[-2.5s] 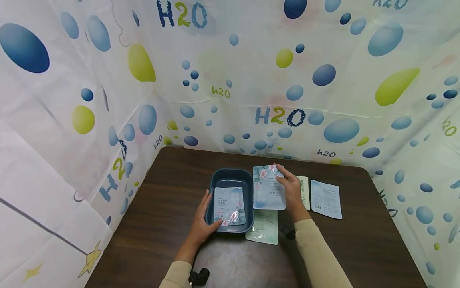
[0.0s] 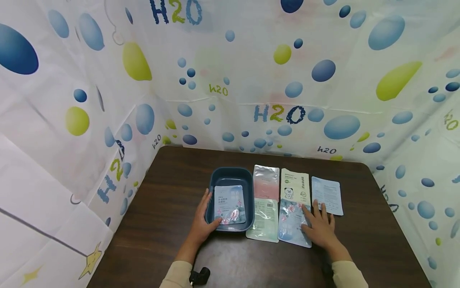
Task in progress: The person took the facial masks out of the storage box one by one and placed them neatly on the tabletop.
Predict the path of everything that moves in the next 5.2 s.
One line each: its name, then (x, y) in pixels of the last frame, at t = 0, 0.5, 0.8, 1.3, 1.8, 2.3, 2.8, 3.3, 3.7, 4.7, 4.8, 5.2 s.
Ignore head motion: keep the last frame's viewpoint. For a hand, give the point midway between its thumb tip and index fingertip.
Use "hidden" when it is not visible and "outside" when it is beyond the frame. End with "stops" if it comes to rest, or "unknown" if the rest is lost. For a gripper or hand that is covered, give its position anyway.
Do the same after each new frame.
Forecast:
right hand: (297, 215) (296, 208) (292, 202) (290, 188) (282, 173) (268, 162) (249, 160) (235, 167) (231, 175) (225, 183) stops

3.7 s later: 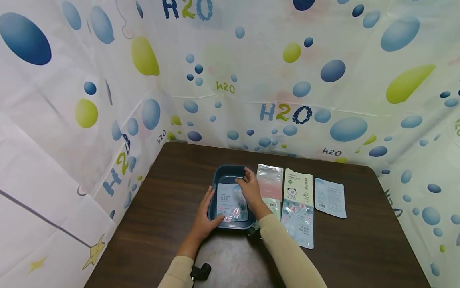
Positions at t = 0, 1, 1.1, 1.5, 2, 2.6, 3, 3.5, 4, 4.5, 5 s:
light blue floral facial mask packet: (232, 202) (228, 202) (228, 202) (230, 201) (228, 204) (230, 202) (232, 196) (235, 190) (238, 183) (250, 177) (271, 170)
right hand: (235, 173) (229, 181) (228, 182) (227, 182) (223, 186) (224, 183) (229, 178) (233, 173) (239, 167) (253, 163) (277, 156)

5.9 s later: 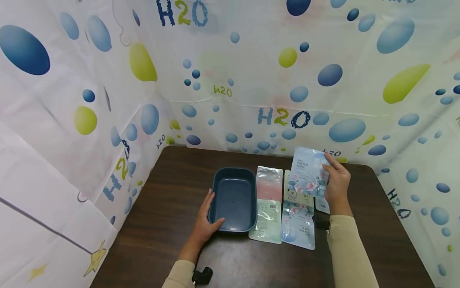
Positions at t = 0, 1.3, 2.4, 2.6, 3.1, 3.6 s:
light blue floral facial mask packet: (309, 172) (330, 227) (331, 231) stops
left hand: (214, 206) (214, 206) (214, 205) (214, 205) (214, 206) (211, 196)
right hand: (319, 157) (332, 213) (334, 220) (334, 219) (338, 213) (340, 193)

